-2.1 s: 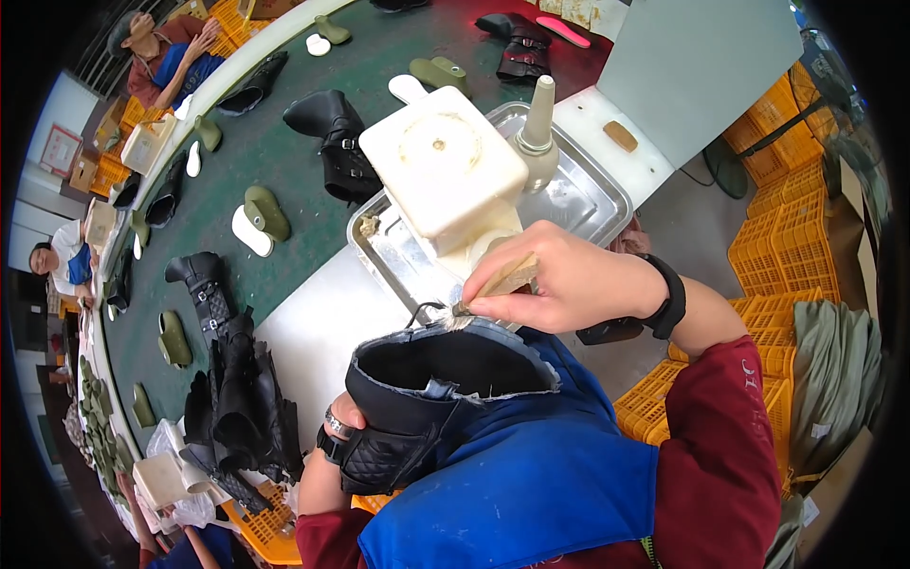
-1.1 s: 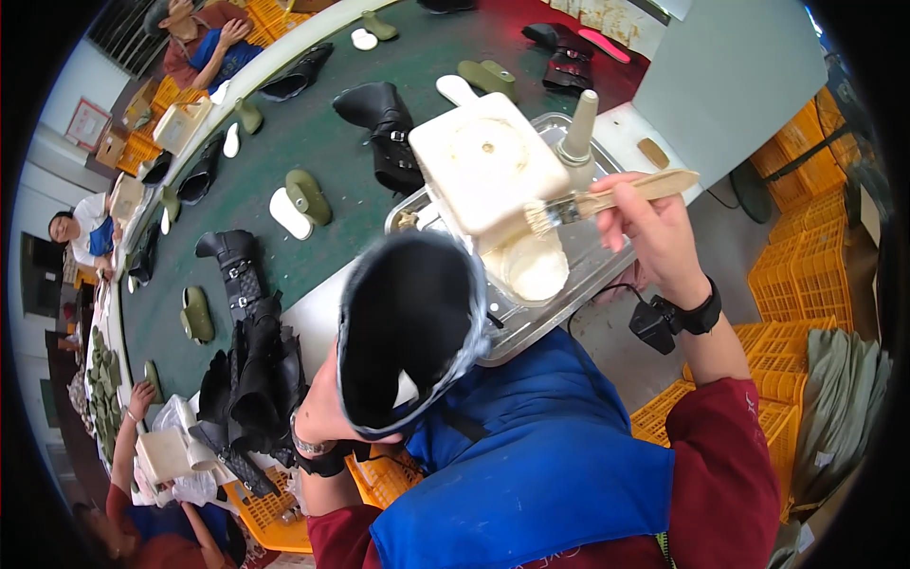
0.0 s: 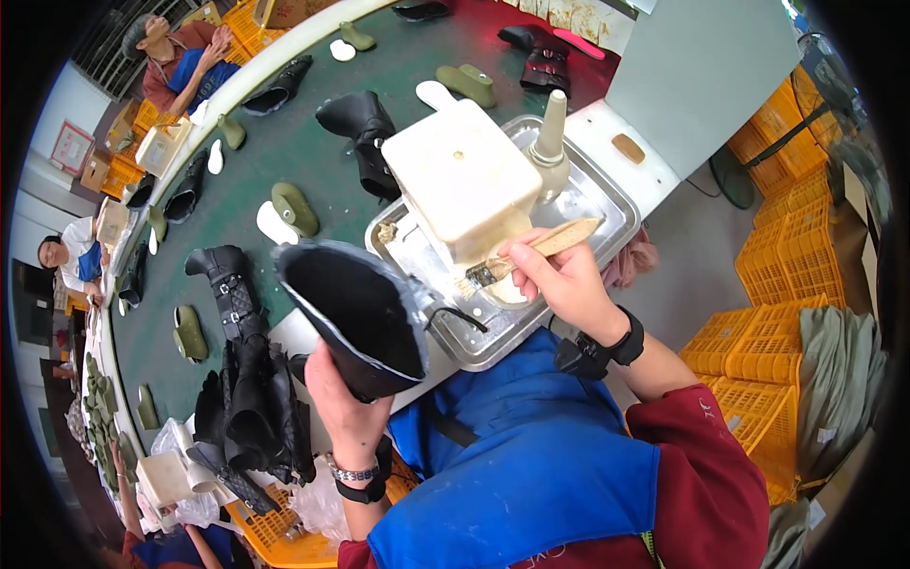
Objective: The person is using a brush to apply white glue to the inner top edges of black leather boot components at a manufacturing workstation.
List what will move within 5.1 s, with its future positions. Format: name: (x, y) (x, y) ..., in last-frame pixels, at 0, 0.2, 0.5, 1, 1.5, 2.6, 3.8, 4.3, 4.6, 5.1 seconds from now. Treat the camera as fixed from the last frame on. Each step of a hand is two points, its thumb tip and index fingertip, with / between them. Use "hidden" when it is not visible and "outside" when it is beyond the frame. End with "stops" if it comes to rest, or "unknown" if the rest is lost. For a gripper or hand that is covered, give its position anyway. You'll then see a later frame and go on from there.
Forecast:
wooden glue brush: (535, 250) (519, 277) (489, 317) (534, 261) (501, 268) stops
black leather boot upper: (355, 321) (306, 335) (299, 347) (317, 338) (342, 336) (178, 379) hidden hidden hidden hidden
left hand: (389, 376)/(321, 340) (364, 383)/(275, 359) (361, 393)/(267, 377) (384, 389)/(289, 369) (356, 344)/(304, 326) (213, 457)/(209, 446) unknown
right hand: (518, 248)/(505, 254) (506, 283)/(502, 284) (485, 324)/(483, 316) (536, 262)/(541, 263) (495, 374)/(464, 320) (476, 373)/(447, 349) (588, 371)/(588, 376) (571, 366)/(571, 376) (559, 356)/(557, 363) (561, 357)/(557, 361)

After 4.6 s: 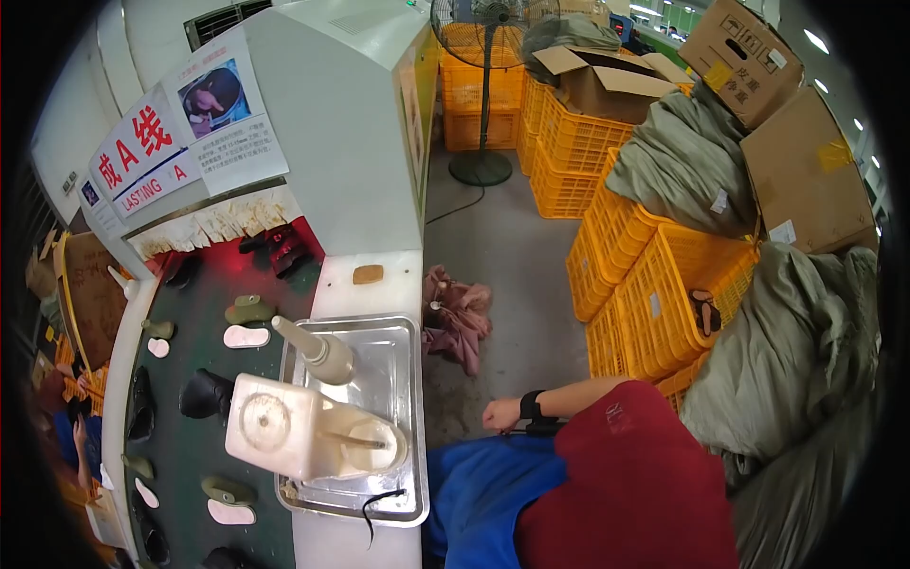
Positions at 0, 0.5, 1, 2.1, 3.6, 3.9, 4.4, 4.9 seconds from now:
right hand: (488, 426)/(493, 430) (492, 424)/(494, 428) (494, 423)/(497, 426) (477, 466)/(471, 463) outside outside outside outside

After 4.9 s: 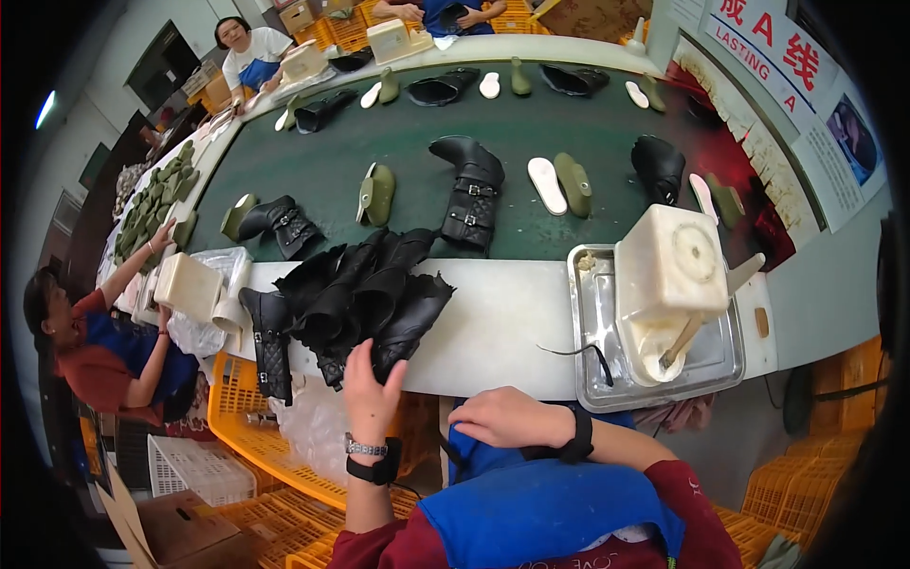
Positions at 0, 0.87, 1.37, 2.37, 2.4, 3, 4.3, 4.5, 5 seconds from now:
black leather boot upper: (411, 321) (411, 321) (411, 321) (512, 321) (515, 317) (527, 316) (490, 307) (480, 302) (520, 350)
black leather boot upper: (387, 279) (373, 273) (377, 296) (399, 336) (401, 333) (391, 335) stops
left hand: (394, 363)/(369, 342) (334, 283)/(337, 272) (328, 349)/(335, 322) (428, 386)/(402, 341) (426, 388)/(405, 343) (530, 394)/(475, 319) (495, 378)/(451, 303) (489, 364)/(481, 317) (482, 406)/(505, 358)
right hand: (464, 430)/(457, 422) (471, 421)/(466, 414) (468, 389)/(458, 364) (546, 345)/(548, 342) (550, 343)/(552, 340) (530, 382)/(535, 380) (688, 356)/(692, 343) (675, 355)/(686, 336) (689, 343)/(692, 344)

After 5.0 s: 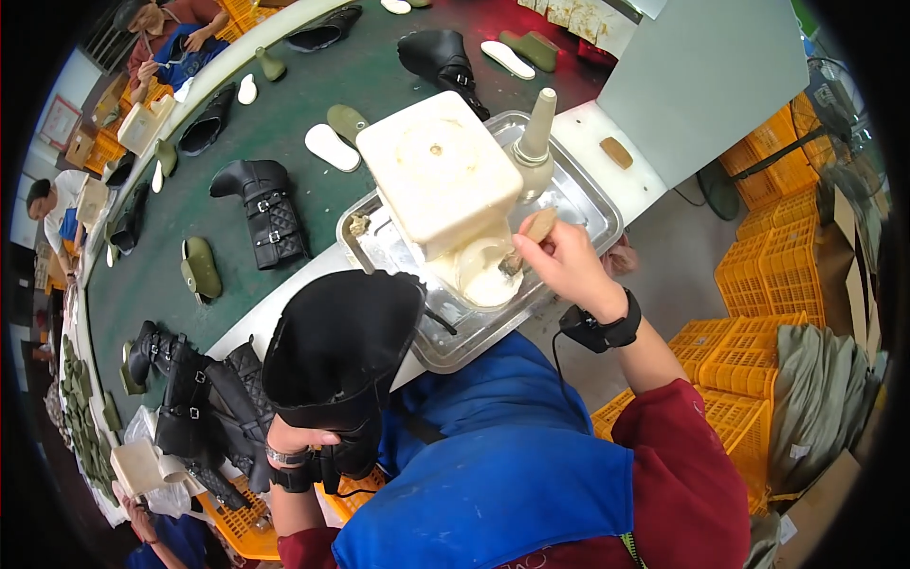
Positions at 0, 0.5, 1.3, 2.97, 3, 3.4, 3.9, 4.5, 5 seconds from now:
wooden glue brush: (528, 242) (557, 241) (529, 261) (482, 234) (479, 237) (479, 245) (475, 259) (464, 244) (468, 272)
black leather boot upper: (341, 363) (394, 364) (429, 378) (397, 340) (399, 340) (362, 320) (353, 325) (350, 327) (339, 325)
left hand: (336, 440)/(331, 381) (364, 442)/(375, 374) (394, 453)/(401, 390) (395, 403)/(359, 366) (397, 404)/(362, 366) (372, 383)/(339, 354) (369, 384)/(334, 367) (373, 391)/(330, 369) (371, 387)/(317, 363)
right hand: (516, 246)/(525, 242) (546, 243)/(552, 239) (506, 278)/(500, 269) (460, 248)/(463, 238) (453, 249)/(457, 239) (456, 257)/(457, 256) (457, 262)/(455, 262) (450, 245)/(444, 244) (456, 269)/(449, 270)

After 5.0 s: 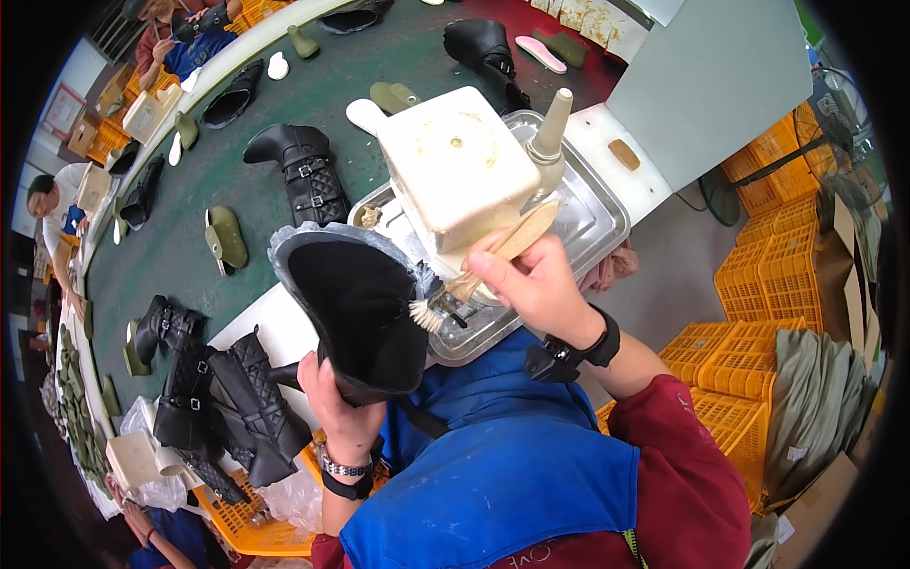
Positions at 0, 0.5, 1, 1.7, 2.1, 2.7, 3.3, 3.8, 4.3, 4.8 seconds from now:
wooden glue brush: (489, 263) (505, 246) (510, 239) (493, 221) (488, 224) (548, 242) (563, 248) (523, 202) (469, 290) (475, 234)
black leather boot upper: (353, 313) (346, 314) (343, 315) (353, 319) (361, 330) (345, 298) (325, 271) (343, 274) (339, 280) (355, 286)
left hand: (382, 375)/(331, 351) (389, 373)/(314, 348) (386, 379)/(297, 362) (395, 383)/(322, 365) (401, 390)/(340, 353) (386, 358)/(329, 332) (372, 330)/(304, 304) (373, 334)/(328, 320) (350, 333)/(328, 327) (357, 343)/(348, 339)
right hand: (479, 259)/(469, 260) (500, 231)/(486, 244) (517, 214)/(499, 228) (485, 208)/(475, 222) (483, 202)/(472, 223) (536, 239)/(539, 243) (556, 246)/(561, 250) (523, 185)/(502, 193) (450, 308)/(449, 304) (453, 241)/(455, 240)

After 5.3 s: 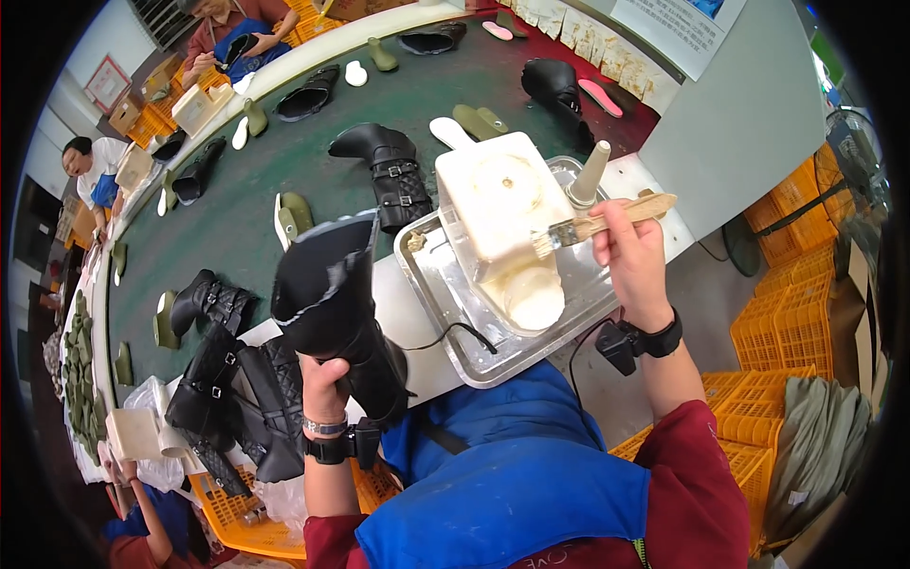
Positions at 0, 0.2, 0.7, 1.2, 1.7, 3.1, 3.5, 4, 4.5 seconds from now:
wooden glue brush: (604, 222) (613, 211) (477, 286) (454, 333) (452, 330) (503, 296) (453, 338) (501, 302) (538, 309)
black leather boot upper: (338, 313) (359, 349) (439, 399) (438, 412) (440, 414) (427, 411) (450, 421) (419, 402) (308, 358)
left hand: (346, 365)/(338, 305) (327, 381)/(371, 333) (414, 395)/(426, 374) (394, 427)/(408, 402) (379, 438)/(397, 412) (362, 460)/(387, 429) (385, 472)/(418, 426) (368, 454)/(393, 412) (266, 375)/(311, 336)
right hand: (610, 207)/(591, 217) (620, 195)/(600, 204) (470, 311)/(443, 297) (447, 349)/(438, 339) (449, 348)/(441, 340) (492, 310)/(507, 321) (441, 366)/(429, 359) (490, 324)/(487, 315) (532, 318)/(534, 311)

